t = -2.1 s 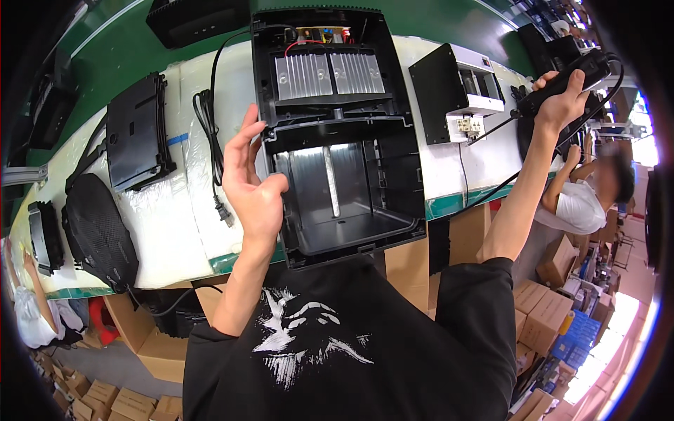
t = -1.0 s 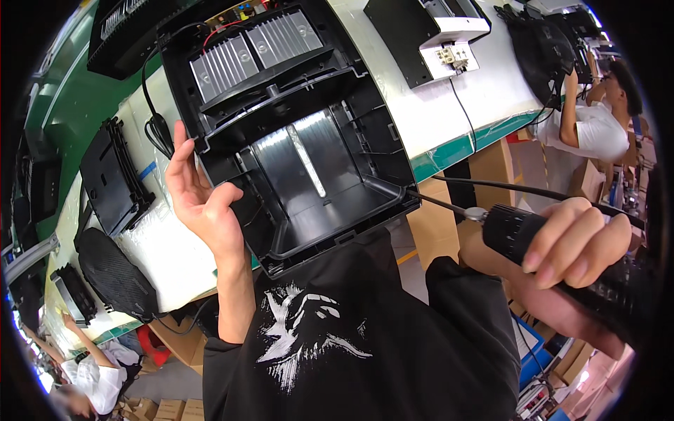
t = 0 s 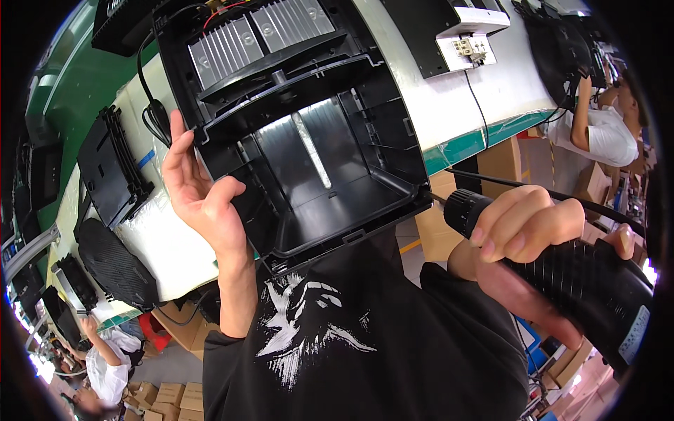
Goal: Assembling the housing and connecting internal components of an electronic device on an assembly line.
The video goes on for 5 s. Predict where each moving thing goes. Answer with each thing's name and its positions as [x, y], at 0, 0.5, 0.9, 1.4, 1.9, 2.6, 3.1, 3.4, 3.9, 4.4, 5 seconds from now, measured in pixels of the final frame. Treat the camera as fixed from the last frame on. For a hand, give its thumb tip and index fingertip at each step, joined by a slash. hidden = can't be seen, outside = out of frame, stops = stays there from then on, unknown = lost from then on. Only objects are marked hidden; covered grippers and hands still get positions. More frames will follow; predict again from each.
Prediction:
black device housing: [295, 126] [291, 125] [285, 120] [295, 109] [282, 111] [276, 117] [270, 119] [266, 127] [273, 129] [248, 129] [246, 123]
black electric screwdriver: [532, 250] [532, 250] [618, 260] [602, 104] hidden [574, 380] [433, 411] [386, 366] [359, 366] [297, 363] [305, 363]
left hand: [233, 184]/[191, 128] [234, 180]/[191, 127] [233, 184]/[193, 130] [236, 184]/[197, 129] [238, 172]/[205, 125] [240, 166]/[215, 118] [246, 162]/[219, 116] [240, 165]/[215, 121] [243, 165]/[215, 119] [247, 163]/[219, 119] [248, 164]/[221, 120]
right hand: [546, 363]/[618, 223] [565, 364]/[634, 202] unknown

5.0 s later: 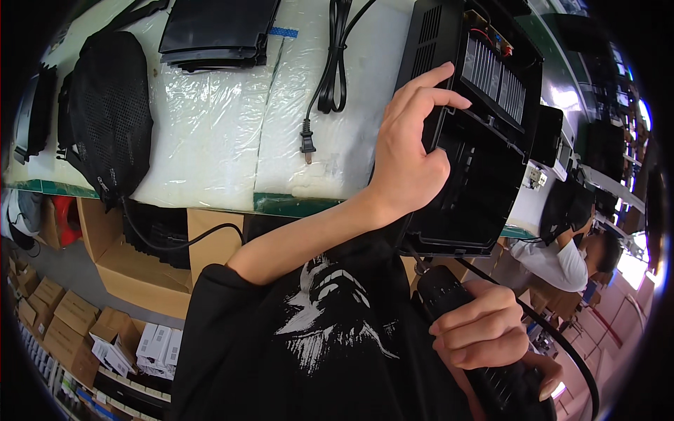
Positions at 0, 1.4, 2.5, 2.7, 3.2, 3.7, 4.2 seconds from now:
black device housing: [474, 132] hidden hidden hidden [473, 131] [490, 141] [493, 143]
black electric screwdriver: [469, 332] [500, 324] [488, 323] [485, 324] [483, 326] [559, 335] [539, 218]
right hand: [437, 351]/[453, 354] [564, 368]/[564, 334] [502, 375]/[507, 371] outside/[540, 370] [501, 384]/[512, 372] [570, 377]/[596, 359] [553, 206]/[553, 210]

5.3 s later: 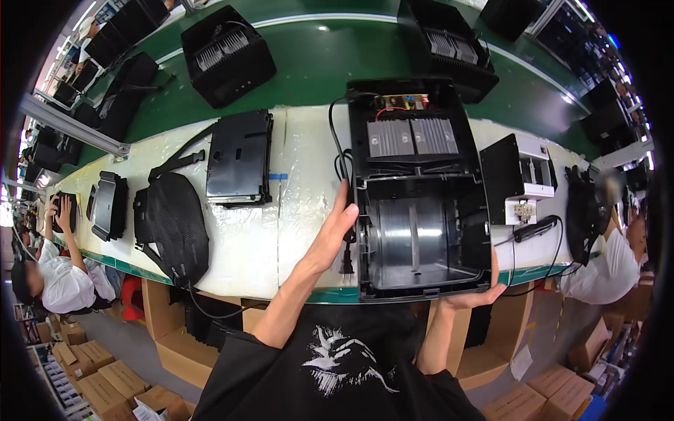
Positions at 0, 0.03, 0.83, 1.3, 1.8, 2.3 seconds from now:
black device housing: [418, 189] [418, 185] [321, 8] outside [344, 14] [344, 14]
left hand: [357, 208]/[347, 185] [359, 206]/[352, 185] outside [366, 4]/[389, 2] [341, 152]/[346, 162] [322, 175]/[327, 182]
right hand: [504, 285]/[487, 239] [510, 279]/[493, 232] [375, 234]/[381, 221] [372, 234]/[374, 224] [380, 228]/[382, 218] [383, 199]/[382, 195]

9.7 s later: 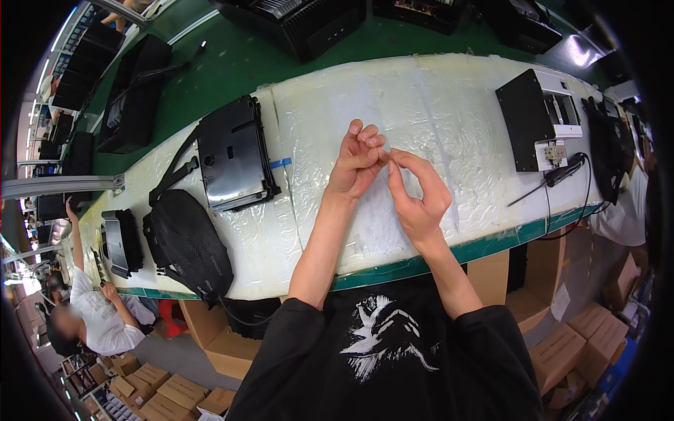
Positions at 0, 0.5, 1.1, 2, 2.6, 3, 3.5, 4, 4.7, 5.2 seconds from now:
left hand: [376, 156]/[353, 132] [378, 155]/[355, 131] [380, 154]/[357, 132] [381, 157]/[362, 130] [385, 158]/[366, 134] [389, 158]/[370, 133] [368, 156]/[345, 127] [364, 167]/[343, 131] [368, 164]/[342, 131] [373, 190]/[341, 151]
right hand: [393, 163]/[397, 156] [391, 159]/[403, 161] [391, 158]/[404, 168] [396, 163]/[415, 171] [399, 158]/[415, 170] [405, 161]/[423, 167] [433, 148]/[439, 144] [430, 152]/[432, 147] [432, 150]/[434, 146] [424, 173]/[427, 160]

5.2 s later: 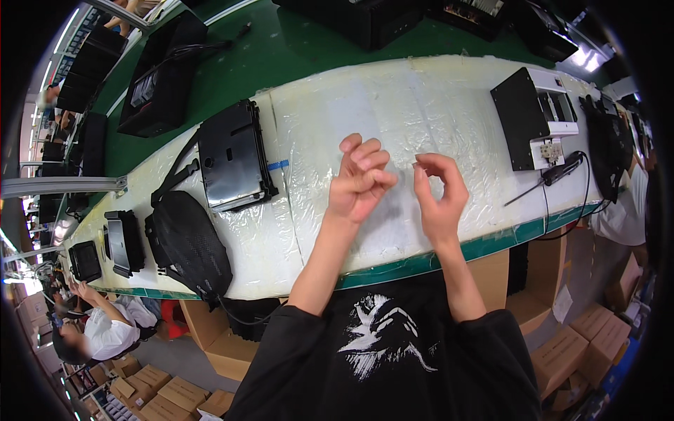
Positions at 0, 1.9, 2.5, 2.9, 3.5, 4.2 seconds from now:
left hand: [368, 187]/[336, 150] [415, 277]/[351, 276] [407, 286]/[352, 281] [374, 295]/[362, 301] [377, 322]/[374, 311] [421, 291]/[371, 273]
right hand: [420, 171]/[423, 158] [432, 272]/[432, 252] [419, 284]/[449, 291] [420, 281]/[453, 292] [418, 279]/[449, 291] [423, 280]/[455, 293]

